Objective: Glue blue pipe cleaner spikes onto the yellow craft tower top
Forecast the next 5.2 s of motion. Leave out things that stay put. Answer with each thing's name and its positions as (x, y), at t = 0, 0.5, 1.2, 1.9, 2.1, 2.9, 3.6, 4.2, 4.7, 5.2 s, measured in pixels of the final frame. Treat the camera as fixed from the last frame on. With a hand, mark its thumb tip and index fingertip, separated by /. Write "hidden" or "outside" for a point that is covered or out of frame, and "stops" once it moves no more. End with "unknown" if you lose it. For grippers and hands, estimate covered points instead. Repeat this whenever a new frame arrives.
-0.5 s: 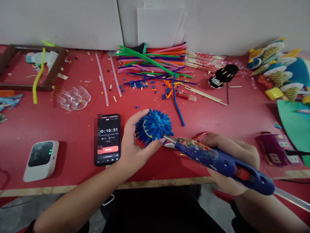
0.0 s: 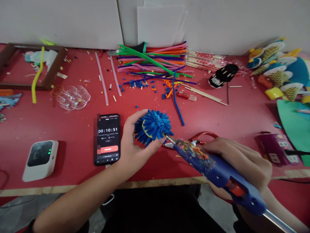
blue and yellow craft tower: (153, 128) (147, 122) (147, 123) (152, 128) (154, 128) (155, 129) (157, 130) (156, 131) (158, 134) (159, 134)
blue hot glue gun: (220, 173) (213, 142) (208, 119) stops
short blue pipe cleaner spike: (171, 133) (171, 133) (173, 126) (176, 120) (174, 121) (165, 130) (167, 132) hidden hidden hidden
left hand: (164, 138)/(148, 112) (154, 126)/(137, 113) (155, 127)/(138, 113) (162, 133)/(146, 117) (165, 135)/(148, 117) (166, 138)/(151, 119) (168, 142)/(153, 119) (164, 145)/(149, 118) (164, 149)/(152, 119) (165, 151)/(152, 119)

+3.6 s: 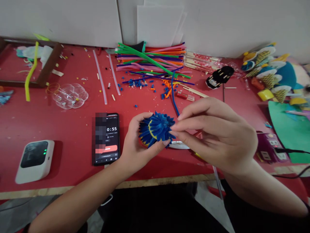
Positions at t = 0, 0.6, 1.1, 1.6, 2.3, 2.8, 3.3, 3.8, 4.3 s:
blue and yellow craft tower: (157, 129) (156, 130) (158, 133) (159, 134) (160, 135) (160, 134) (152, 123) (146, 117) (145, 121)
left hand: (168, 141)/(153, 118) (163, 144)/(149, 118) (164, 148)/(152, 118) (164, 150)/(153, 118) (167, 153)/(154, 118) (170, 151)/(156, 118) (154, 126)/(141, 112) (156, 122)/(134, 105) (114, 152)/(92, 132)
right hand: (175, 129)/(173, 134) (172, 141)/(182, 141) (174, 144)/(183, 139) (175, 143)/(166, 133) (174, 145)/(165, 138) (173, 146)/(165, 132) (247, 126)/(234, 139) (228, 140)/(218, 144) (214, 136)/(214, 131)

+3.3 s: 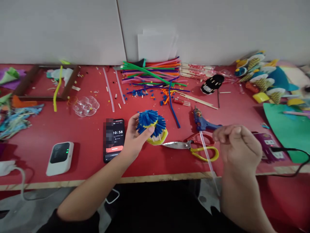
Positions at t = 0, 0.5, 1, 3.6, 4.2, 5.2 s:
blue and yellow craft tower: (152, 126) (147, 122) (147, 125) stops
left hand: (152, 128)/(143, 117) (155, 125)/(137, 112) (122, 148)/(105, 134) (120, 133)/(109, 121) (111, 122)/(113, 119) (115, 130)/(118, 126)
right hand: (228, 126)/(222, 137) (221, 140)/(214, 144) (211, 138)/(212, 133) unknown

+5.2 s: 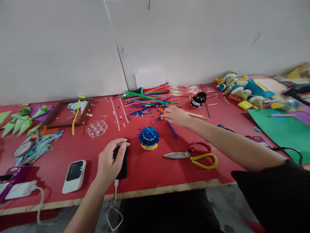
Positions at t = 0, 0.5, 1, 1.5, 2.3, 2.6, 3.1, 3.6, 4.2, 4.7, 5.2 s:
orange pipe cleaner: (161, 112) (161, 114) (166, 83) (159, 102) (137, 81) (125, 68) (136, 72) (147, 113) (154, 114) (157, 113) (151, 112)
long blue pipe cleaner: (170, 126) (170, 126) (182, 120) (183, 123) stops
left hand: (123, 144)/(125, 141) (120, 144)/(124, 143) (120, 117)/(125, 119) (149, 99)/(148, 112) (130, 106)/(133, 116) (117, 93)/(123, 101) (133, 96)/(132, 104) (143, 115)/(144, 123) (155, 119)/(152, 128) (159, 115)/(153, 122) (160, 115)/(151, 121)
right hand: (162, 119)/(160, 117) (162, 119)/(160, 121) (166, 81)/(165, 82) (160, 106)/(154, 108) (164, 101)/(159, 100) (178, 115)/(175, 118) (169, 110)/(166, 112) (155, 113)/(149, 117) (157, 112)/(156, 116) stops

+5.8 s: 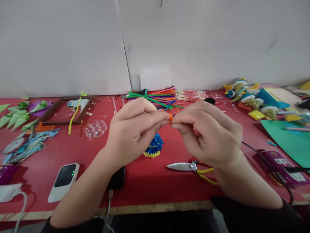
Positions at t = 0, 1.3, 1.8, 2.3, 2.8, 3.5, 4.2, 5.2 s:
orange pipe cleaner: (170, 118) (174, 118) (167, 135) (169, 136) (169, 130) (172, 132) (178, 134) (170, 124)
left hand: (166, 121)/(175, 126) (170, 120)/(165, 129) (166, 140)/(164, 143) (169, 144)/(169, 141) (176, 139)/(156, 125) (181, 139)/(161, 118) (187, 135)/(164, 117) (181, 143)/(165, 124)
right hand: (175, 122)/(171, 131) (179, 125)/(169, 108) (180, 130)/(168, 138) (179, 134)/(168, 140) (178, 127)/(169, 135) (178, 131)/(172, 139) (178, 130)/(172, 139) (174, 126)/(165, 133)

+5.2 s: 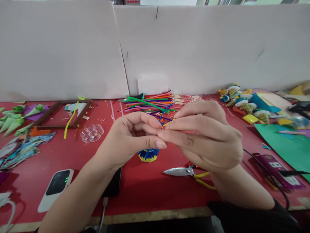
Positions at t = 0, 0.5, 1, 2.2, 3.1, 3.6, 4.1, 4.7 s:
orange pipe cleaner: (163, 130) (162, 123) (159, 126) (160, 130) (153, 122) (155, 135) (157, 129) (158, 129)
left hand: (173, 149)/(159, 130) (167, 133)/(156, 116) (168, 142)/(155, 124) (170, 140)/(162, 128) (160, 129)/(154, 124) (170, 146)/(157, 135) (169, 137)/(156, 127) (171, 140)/(158, 133)
right hand: (168, 132)/(158, 138) (166, 123)/(158, 129) (164, 128)/(156, 135) (175, 122)/(165, 133) (162, 123)/(155, 126) (170, 133)/(160, 138) (170, 132)/(161, 135) (170, 129)/(160, 136)

